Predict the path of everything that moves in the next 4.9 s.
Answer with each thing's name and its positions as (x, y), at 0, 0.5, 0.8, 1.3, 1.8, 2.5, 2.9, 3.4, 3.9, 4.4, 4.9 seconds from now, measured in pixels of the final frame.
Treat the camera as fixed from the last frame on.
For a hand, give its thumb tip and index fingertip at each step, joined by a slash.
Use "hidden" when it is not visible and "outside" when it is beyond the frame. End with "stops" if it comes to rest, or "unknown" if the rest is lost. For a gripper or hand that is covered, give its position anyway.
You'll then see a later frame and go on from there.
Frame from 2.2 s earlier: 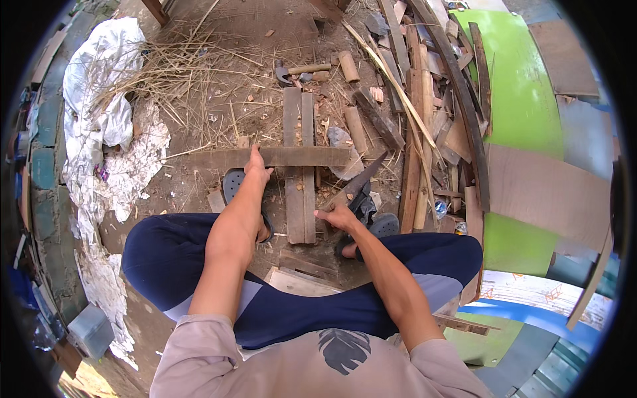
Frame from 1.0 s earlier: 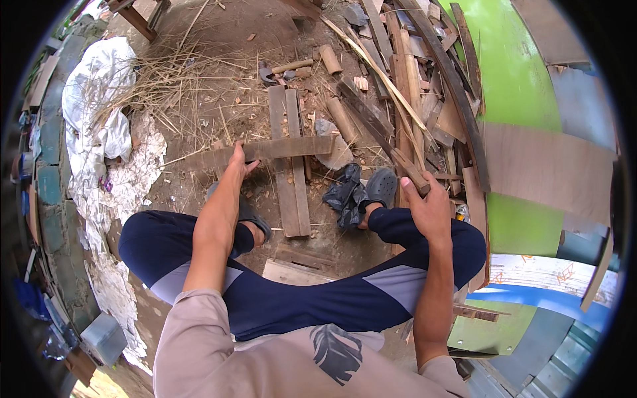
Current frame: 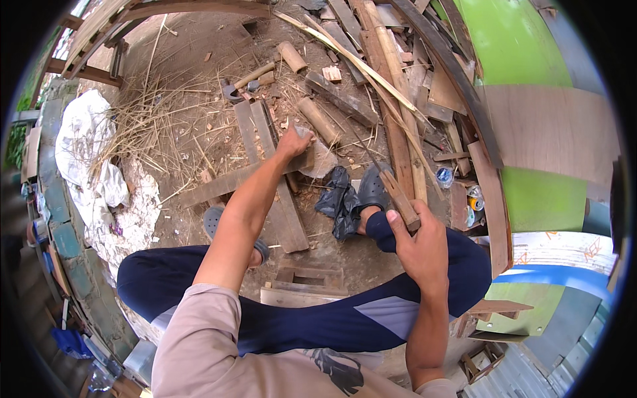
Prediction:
hand saw with wooden handle: (376, 165) (372, 172) (354, 180) (288, 171) (278, 137) (268, 130) (269, 119) (248, 150) (241, 155) (273, 107) (279, 148)
long flat brown wooden slat: (247, 177) (243, 193) (237, 211) (226, 240) (224, 193) (226, 184) (230, 186) (241, 204) (237, 202) (257, 197) (253, 191)
short pale wooden block: (213, 191) (213, 191) (213, 191) (221, 217) (224, 207) (226, 203) (265, 180) (271, 201) (278, 194) (271, 188) (271, 188)
left hand: (311, 135)/(290, 120) (319, 160)/(304, 142) (267, 187)/(249, 175) (225, 212)/(213, 210) (243, 216)/(225, 220) (252, 219)/(231, 216) (287, 205)/(260, 196) (287, 222)/(262, 209) (304, 229)/(280, 221) (284, 205)/(266, 190) (269, 210)/(247, 193)
right hand: (393, 211)/(403, 216) (387, 210)/(399, 211) (362, 214)/(378, 210) (295, 223)/(316, 194) (284, 203)/(288, 185) (293, 184)/(290, 168) (305, 178)/(298, 162) (288, 193)/(281, 186) (282, 190)/(277, 187) (301, 161)/(306, 147) (315, 160)/(321, 146)

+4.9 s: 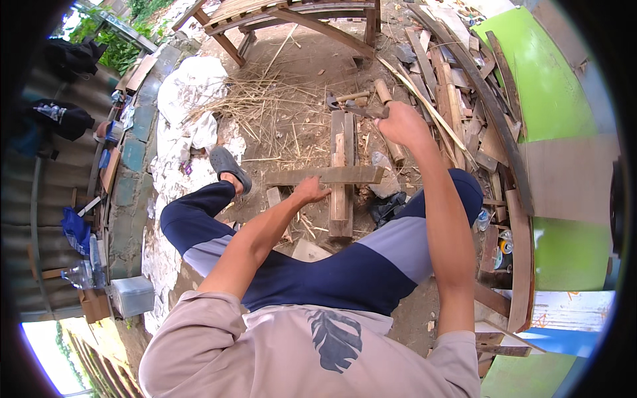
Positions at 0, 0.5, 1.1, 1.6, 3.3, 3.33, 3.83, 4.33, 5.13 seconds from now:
hand saw with wooden handle: (364, 112) (389, 119) (384, 141) (386, 156) (374, 193) (375, 193) (377, 198) (376, 194) (375, 188)
left hand: (331, 192)/(318, 176) (359, 196)/(349, 173) (361, 204)/(352, 182) (361, 180)/(351, 176) (368, 179)/(361, 177) stops
right hand: (384, 123)/(388, 121) (382, 140)/(391, 137) (393, 158)/(406, 154) (396, 178)/(405, 179) (378, 236)/(386, 209) (379, 242)/(387, 213) (380, 243)/(388, 212) (376, 238)/(386, 208) (380, 226)/(387, 199)

